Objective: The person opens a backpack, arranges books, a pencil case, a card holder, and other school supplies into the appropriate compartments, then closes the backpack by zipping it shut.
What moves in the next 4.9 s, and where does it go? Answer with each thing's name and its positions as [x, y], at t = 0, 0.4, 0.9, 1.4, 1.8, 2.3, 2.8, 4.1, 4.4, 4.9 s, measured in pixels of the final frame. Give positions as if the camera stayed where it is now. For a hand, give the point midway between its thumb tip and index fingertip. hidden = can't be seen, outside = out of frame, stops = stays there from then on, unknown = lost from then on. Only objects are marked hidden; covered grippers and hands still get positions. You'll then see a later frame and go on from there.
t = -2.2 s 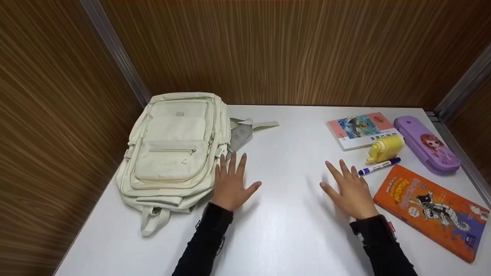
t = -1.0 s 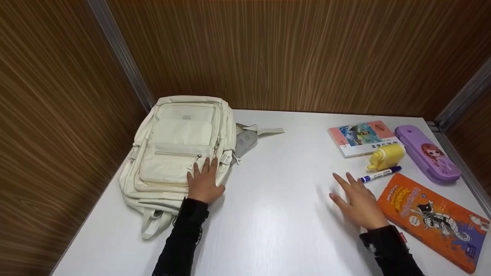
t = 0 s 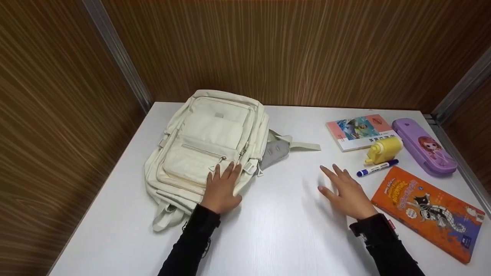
cream backpack: [209, 150] [222, 151] [238, 152] [244, 152] [251, 152] [265, 152] [277, 154] [277, 155] [276, 155] [274, 152]
left hand: [243, 177] [252, 184] [264, 190] [269, 195] [265, 191] [261, 190] [267, 191] [223, 175] stops
right hand: [324, 175] [316, 174] [305, 163] [298, 163] [301, 170] [311, 179] [319, 183] [308, 208] [304, 209] [302, 193]

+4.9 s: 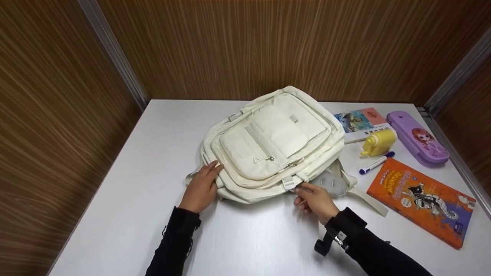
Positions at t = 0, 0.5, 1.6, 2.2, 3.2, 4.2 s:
right hand: [300, 185] [298, 184] [300, 189] [306, 188] [298, 195] [289, 209]

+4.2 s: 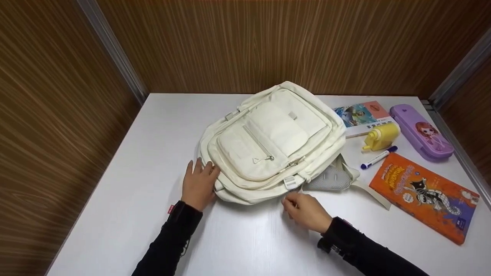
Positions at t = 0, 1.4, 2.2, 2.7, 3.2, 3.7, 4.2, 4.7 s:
cream backpack: [270, 143] [253, 140] [253, 139] [254, 139] [256, 140] [258, 141] [259, 144] [260, 146]
left hand: [221, 175] [228, 181] [253, 188] [259, 190] [275, 191] [283, 190] [227, 177] [231, 181]
right hand: [289, 205] [305, 192] [309, 190] [301, 195] [299, 190] [292, 194] [315, 184] [321, 177]

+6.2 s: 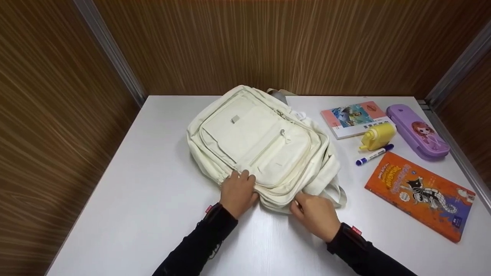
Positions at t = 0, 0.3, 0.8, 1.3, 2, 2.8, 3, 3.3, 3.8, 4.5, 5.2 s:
left hand: [256, 185] [263, 184] [246, 179] [229, 173] [233, 179] [245, 181] [247, 181] [245, 182] [235, 180] [271, 184] [286, 193]
right hand: [300, 204] [301, 207] [316, 200] [328, 191] [320, 219] [285, 203] [269, 206] [264, 203] [328, 162] [329, 150] [327, 147]

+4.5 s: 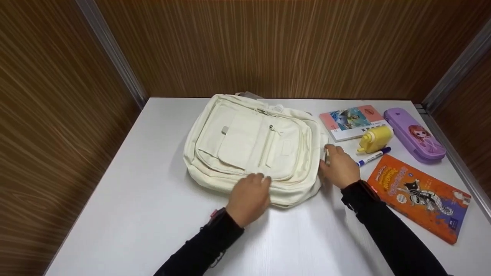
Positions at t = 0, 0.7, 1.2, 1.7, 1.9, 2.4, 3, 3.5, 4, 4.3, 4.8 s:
left hand: [270, 185] [285, 195] [276, 196] [257, 193] [244, 188] [224, 182] [262, 188] [260, 186] [257, 184] [258, 181] [258, 168]
right hand: [327, 152] [326, 150] [323, 162] [315, 176] [308, 182] [289, 195] [287, 200] [345, 177] [410, 175] [425, 181] [433, 191]

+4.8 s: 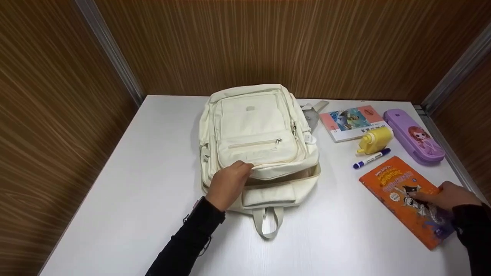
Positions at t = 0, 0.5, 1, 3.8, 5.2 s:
orange book: [410, 200] [406, 200] [396, 195] hidden hidden
left hand: [257, 168] [257, 165] [257, 155] [255, 141] [255, 174]
right hand: [432, 193] [429, 196] [424, 181] unknown

